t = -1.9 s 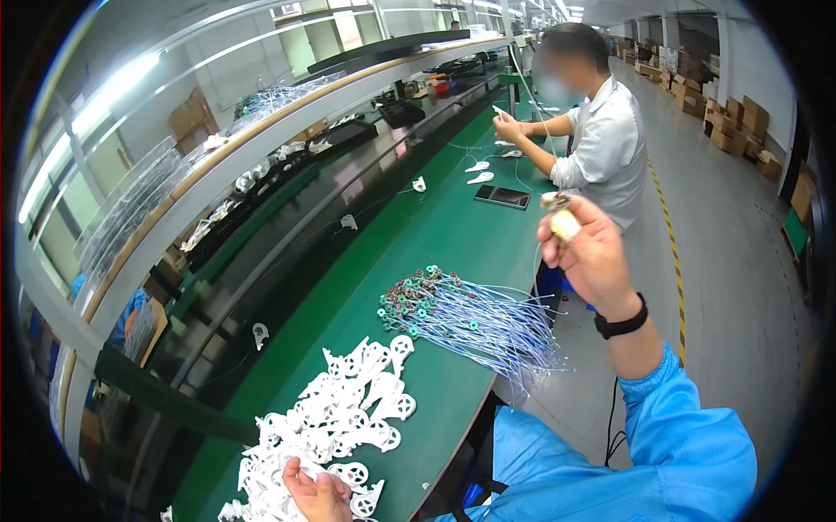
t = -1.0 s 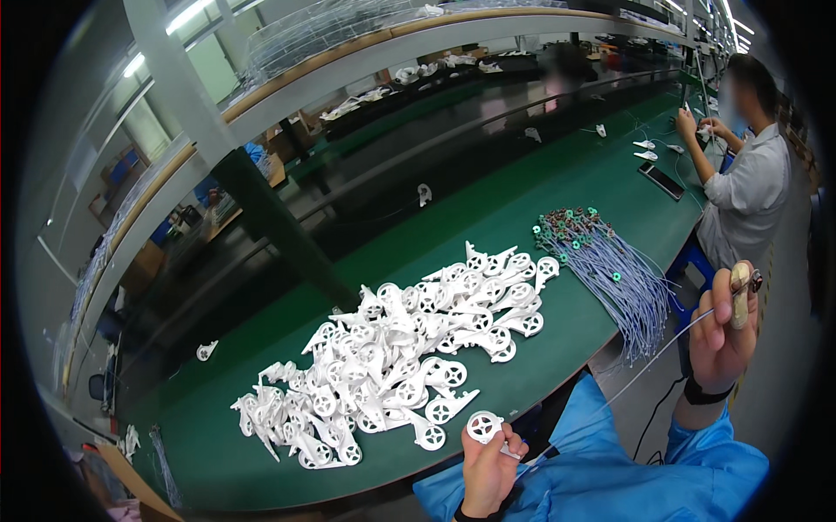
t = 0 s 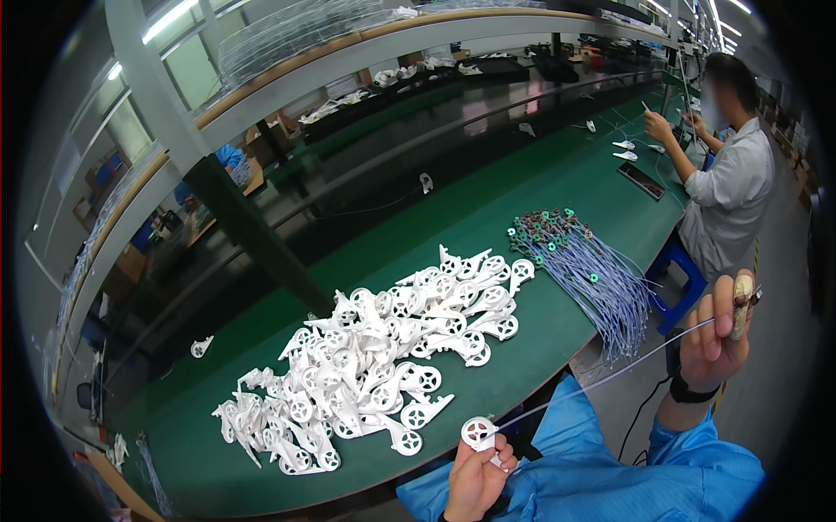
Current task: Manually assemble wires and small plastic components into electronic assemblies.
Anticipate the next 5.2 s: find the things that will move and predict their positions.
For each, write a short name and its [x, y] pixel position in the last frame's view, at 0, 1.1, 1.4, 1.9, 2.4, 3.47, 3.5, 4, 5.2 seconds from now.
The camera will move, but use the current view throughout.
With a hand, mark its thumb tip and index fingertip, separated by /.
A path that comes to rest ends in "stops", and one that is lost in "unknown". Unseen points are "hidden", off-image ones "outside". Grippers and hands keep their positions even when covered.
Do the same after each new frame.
white plastic wheel-shaped housing: [479, 435] outside [464, 493] [507, 421] [536, 383] [503, 388] [502, 386] [494, 388] [496, 395]
blue-white wire with round coil: [627, 368] outside [481, 473] [502, 418] [501, 422] [473, 423] [470, 422] [460, 418] [476, 405]
left hand: [492, 449]/[487, 428] [432, 520]/[417, 508] [462, 495]/[464, 484] [484, 441]/[487, 433] [479, 438]/[474, 416] [478, 431]/[461, 411] [476, 432]/[459, 412] [439, 431]/[471, 431] [460, 415]/[486, 424]
right hand: [742, 321]/[741, 293] [528, 464]/[519, 436] [492, 473]/[481, 455] [520, 419]/[505, 398] [503, 434]/[501, 415] [484, 429]/[478, 423] [481, 431]/[475, 423] [488, 428]/[469, 408] [492, 415]/[479, 404]

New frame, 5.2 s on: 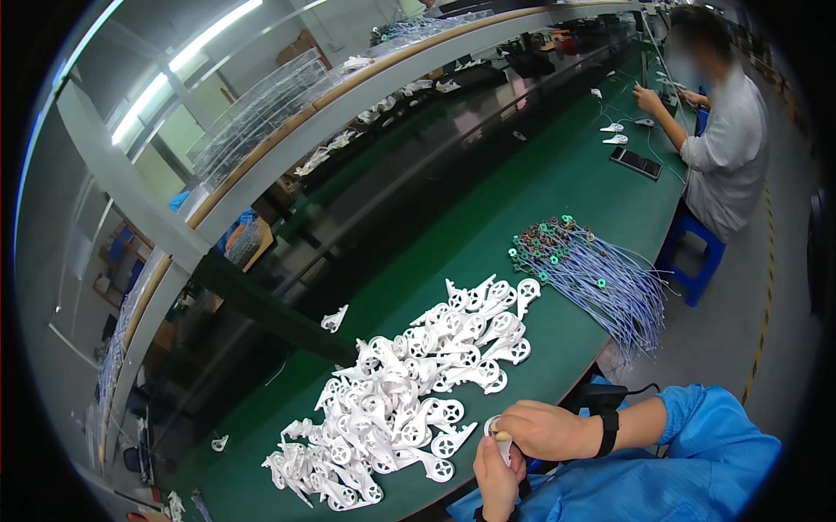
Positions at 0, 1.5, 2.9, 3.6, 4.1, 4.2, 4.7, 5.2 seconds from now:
white plastic wheel-shaped housing: [496, 431] [514, 143] stops
white plastic wheel-shaped housing: hidden hidden [521, 424] [537, 415] [613, 396] [595, 395] [581, 419] [511, 441]
blue-white wire with round coil: hidden [603, 291] [740, 328] [696, 190] [715, 277] [725, 290] [708, 355] [649, 386]
left hand: [484, 439]/[511, 444] [474, 449]/[474, 439] [535, 430]/[534, 422] [550, 422]/[550, 418] [605, 403]/[606, 395] [599, 403]/[597, 394] [588, 433]/[589, 419] [520, 453]/[523, 440]
right hand: [513, 436]/[499, 429] [609, 301]/[612, 300] unknown

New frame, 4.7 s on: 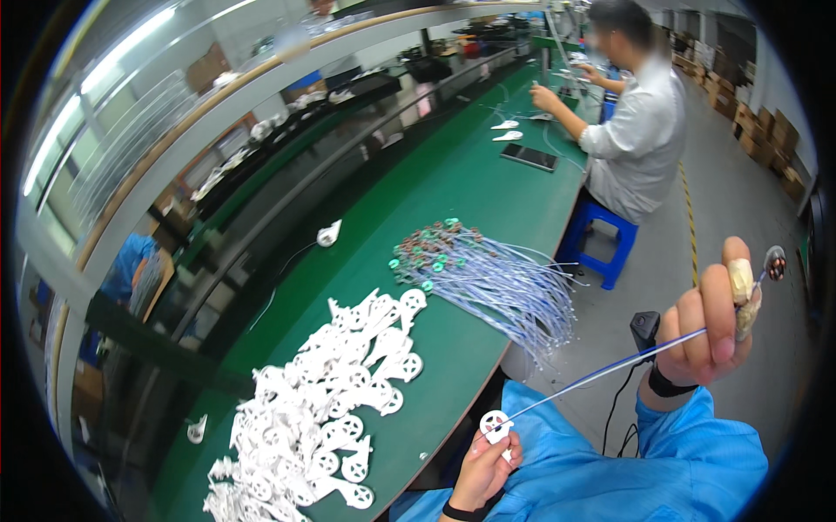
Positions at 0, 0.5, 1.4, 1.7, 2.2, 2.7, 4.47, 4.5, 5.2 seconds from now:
white plastic wheel-shaped housing: [495, 427] [415, 464] outside outside [409, 500] [407, 487] [399, 490] [399, 489] [393, 485]
blue-white wire with round coil: [614, 367] [542, 409] outside outside [422, 487] [415, 489] [401, 491] [401, 489] [396, 484]
left hand: [506, 439]/[504, 425] [430, 473]/[432, 459] outside outside [419, 503]/[421, 495] [422, 491]/[417, 478] [422, 494]/[405, 479] [422, 494]/[404, 480] [412, 489]/[399, 474]
right hand: [754, 287]/[742, 286] [710, 329]/[700, 316] [459, 468]/[442, 467] outside [444, 480]/[424, 472] [433, 485]/[417, 478] [420, 492]/[410, 487] [419, 492]/[410, 488] [414, 491]/[402, 486]

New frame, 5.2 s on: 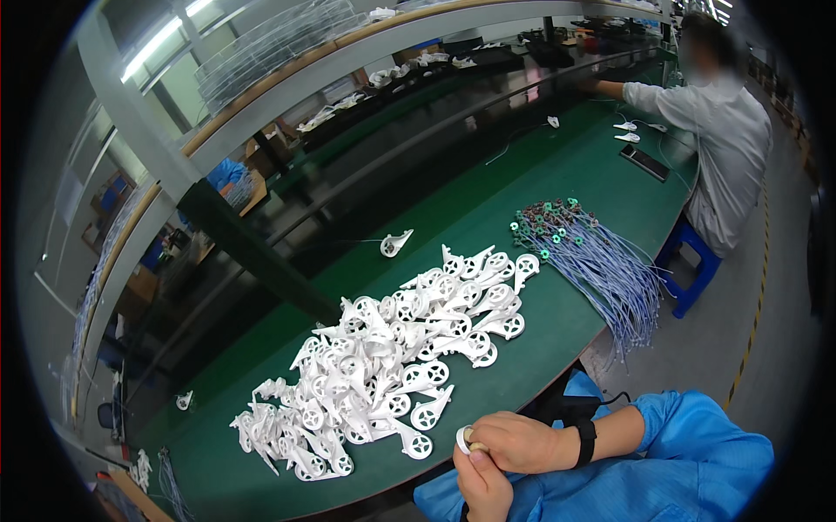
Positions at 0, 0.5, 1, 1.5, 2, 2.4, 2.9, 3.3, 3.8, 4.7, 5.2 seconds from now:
white plastic wheel-shaped housing: [464, 440] [468, 441] [470, 438] [473, 426] [448, 418] [364, 142] stops
blue-white wire with round coil: [470, 438] [466, 437] [472, 437] [473, 420] [405, 302] [359, 213] hidden hidden hidden hidden hidden
blue-white wire with round coil: hidden hidden hidden hidden hidden hidden hidden [625, 405] [626, 410] [689, 407] [721, 407]
left hand: [476, 448]/[464, 432] [447, 450]/[481, 451] [466, 450]/[488, 446] [464, 437]/[492, 437] [431, 450]/[441, 425] [401, 467]/[406, 467] [496, 422]/[496, 443] [580, 436]/[578, 443] [550, 432]/[549, 441] [532, 435]/[535, 432] [473, 348]/[466, 337]
right hand: [480, 451]/[472, 442] [502, 442]/[477, 428] [491, 452]/[473, 438] [488, 440]/[480, 422] [449, 414]/[441, 403] [507, 254]/[502, 235] [735, 346]/[738, 341] [606, 411]/[606, 412] [593, 400]/[592, 397] [706, 371]/[700, 375] [795, 287]/[779, 303]

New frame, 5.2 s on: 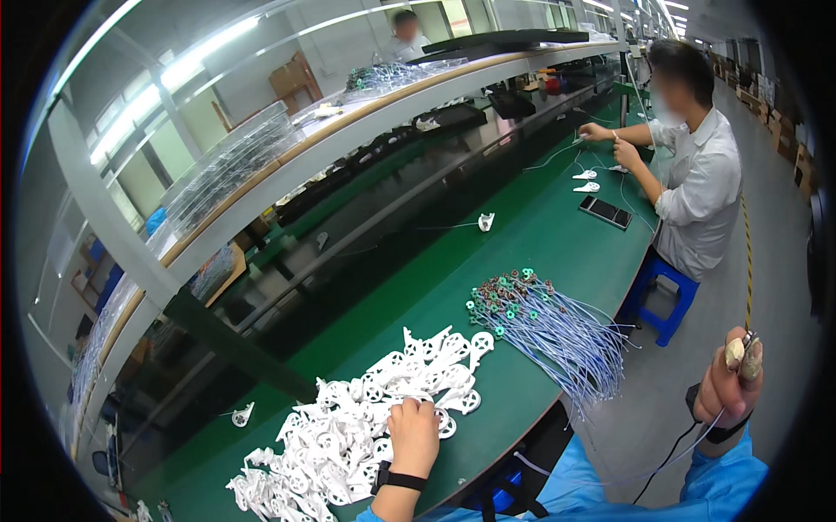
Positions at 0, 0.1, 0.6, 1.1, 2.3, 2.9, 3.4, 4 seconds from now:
white plastic wheel-shaped housing: [415, 411] [417, 412] [413, 474] [429, 488] [424, 495] outside [451, 501] [455, 488]
blue-white wire with round coil: [679, 457] [661, 462] [568, 447] [561, 451] [614, 486] outside [471, 496] [463, 490]
left hand: [437, 419]/[430, 410] [437, 420]/[428, 410] [416, 476]/[408, 466] [437, 499]/[427, 486] [434, 500]/[429, 492] outside [456, 508]/[461, 499] [450, 503]/[452, 479]
right hand: [755, 340]/[732, 362] [745, 321]/[720, 352] [640, 322]/[586, 338] [672, 369]/[642, 373] [698, 450]/[681, 450] outside [488, 501]/[472, 486] [471, 501]/[464, 486]

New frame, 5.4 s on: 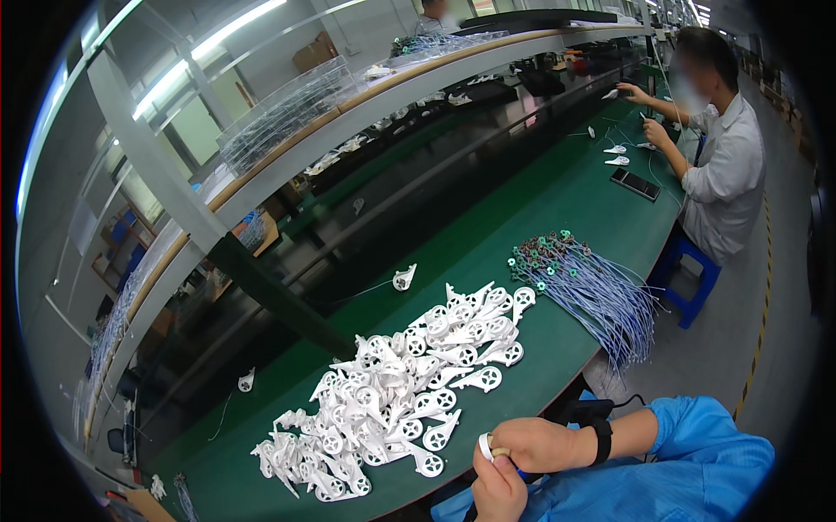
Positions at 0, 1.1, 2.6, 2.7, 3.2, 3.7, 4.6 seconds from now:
white plastic wheel-shaped housing: [486, 446] [481, 445] hidden hidden [479, 434] [410, 231] [410, 231]
blue-white wire with round coil: [494, 446] [479, 439] hidden hidden hidden [405, 289] [405, 289]
left hand: [502, 457]/[481, 440] [459, 452]/[492, 458] [511, 433]/[515, 426] [500, 437]/[513, 436] [437, 485]/[456, 472] [412, 505]/[422, 498] [488, 479]/[497, 475]
right hand: [502, 455]/[494, 451] [505, 442]/[494, 425] [522, 438]/[522, 427] [528, 441]/[527, 429] [487, 440]/[468, 423] [501, 274]/[495, 272] [461, 205]/[453, 205]

